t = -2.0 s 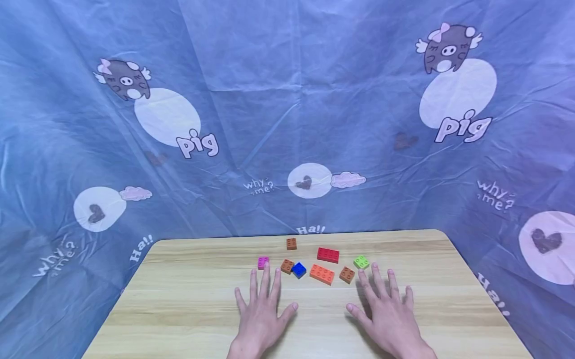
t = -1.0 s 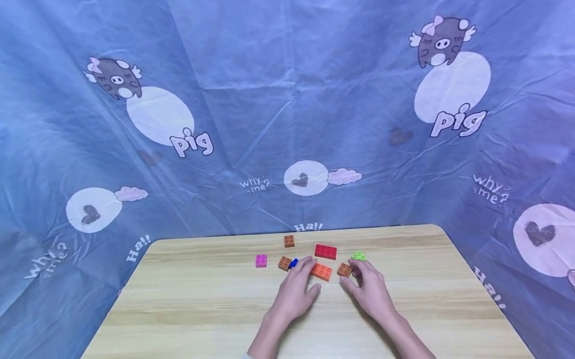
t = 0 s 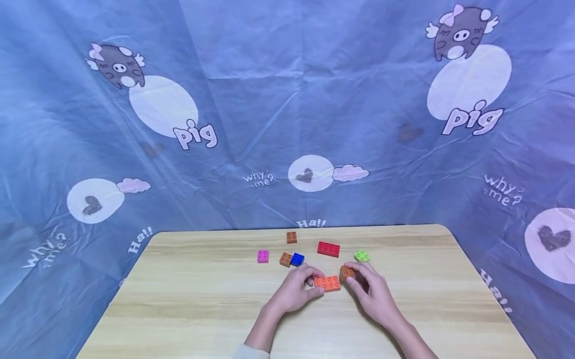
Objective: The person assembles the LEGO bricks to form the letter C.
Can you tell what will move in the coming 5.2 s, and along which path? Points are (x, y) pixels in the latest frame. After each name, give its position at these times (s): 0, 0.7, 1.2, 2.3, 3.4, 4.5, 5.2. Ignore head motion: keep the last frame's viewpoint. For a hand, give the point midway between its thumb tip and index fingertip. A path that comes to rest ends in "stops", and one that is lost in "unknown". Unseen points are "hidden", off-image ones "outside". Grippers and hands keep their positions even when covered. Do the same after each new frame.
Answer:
long orange LEGO brick: (327, 283) (324, 295) stops
brown square LEGO brick: (348, 273) (338, 292) stops
pink square LEGO brick: (263, 256) (263, 256) (263, 256) (263, 256) (263, 256) (280, 268) (312, 292)
left hand: (329, 288) (328, 299) (328, 299) (328, 299) (268, 254) (288, 275) (322, 301)
right hand: (352, 274) (339, 293) stops

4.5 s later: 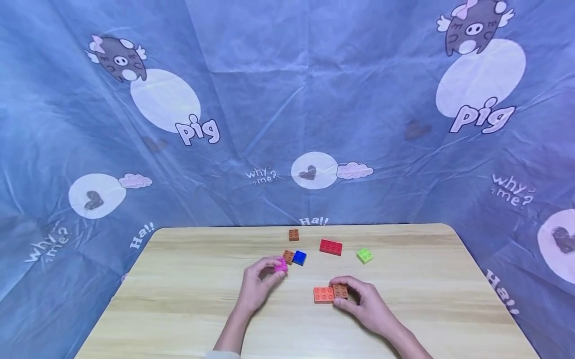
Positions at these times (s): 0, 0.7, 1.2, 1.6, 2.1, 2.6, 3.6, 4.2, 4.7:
pink square LEGO brick: (281, 265) (314, 290) (313, 291) (314, 292) (317, 297) (317, 296) (318, 294) (317, 296) hidden
brown square LEGO brick: (287, 256) (287, 256) (287, 256) (287, 256) (287, 256) (287, 256) (285, 257) (306, 278) (315, 289)
left hand: (289, 273) (323, 299) (324, 299) (325, 300) (328, 305) (298, 267) (293, 258) (313, 279) (324, 293)

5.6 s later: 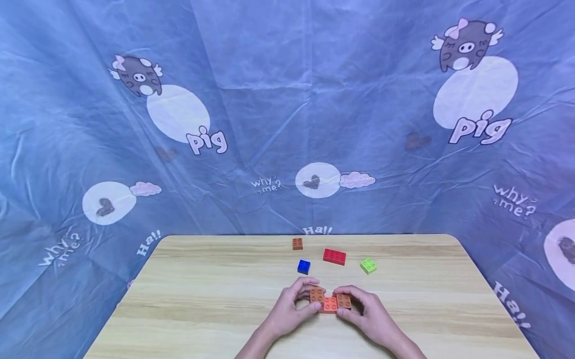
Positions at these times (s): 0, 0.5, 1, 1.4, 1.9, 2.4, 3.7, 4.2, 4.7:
left hand: (326, 297) (329, 300) (330, 302) (331, 302) (330, 299) (331, 300) (306, 260) (312, 270) (315, 271)

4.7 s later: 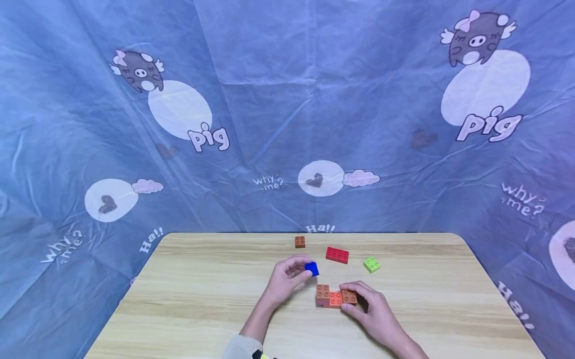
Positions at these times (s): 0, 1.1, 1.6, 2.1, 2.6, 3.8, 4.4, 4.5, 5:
blue square LEGO brick: (312, 268) (324, 283) stops
left hand: (317, 270) (336, 285) (338, 286) (338, 286) (339, 287) (339, 286) (332, 277) (324, 267) (297, 243)

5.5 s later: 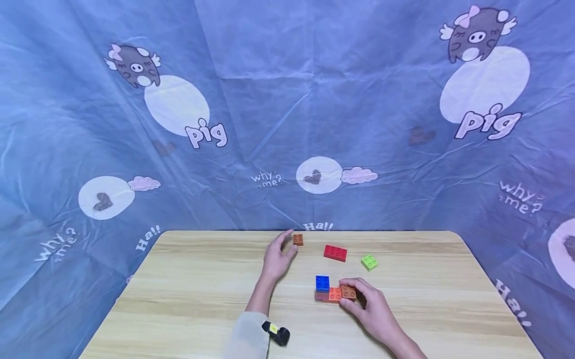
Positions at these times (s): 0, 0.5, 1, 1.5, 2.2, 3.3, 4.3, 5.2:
brown square LEGO brick: (297, 239) (300, 242) (301, 244) (313, 272) (322, 278) (318, 269) (321, 271) (321, 273)
left hand: (299, 241) (301, 242) (303, 246) (315, 273) (322, 279) (332, 272) (333, 273) (332, 278)

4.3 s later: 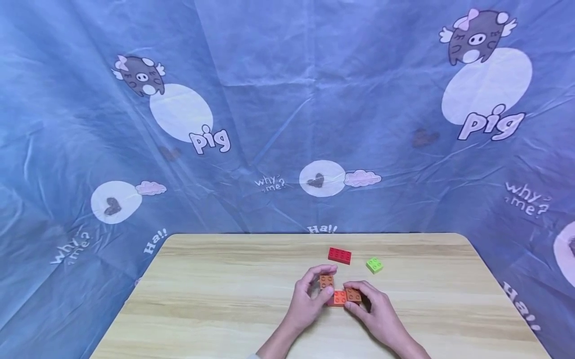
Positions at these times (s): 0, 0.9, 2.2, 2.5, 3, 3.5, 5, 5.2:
long red LEGO brick: (340, 255) (340, 255) (340, 256) (342, 257) (345, 256) (343, 274) (340, 280) (341, 280)
right hand: (351, 297) (349, 298) (344, 255) (345, 259) (350, 259) (348, 281) (343, 287) (344, 288)

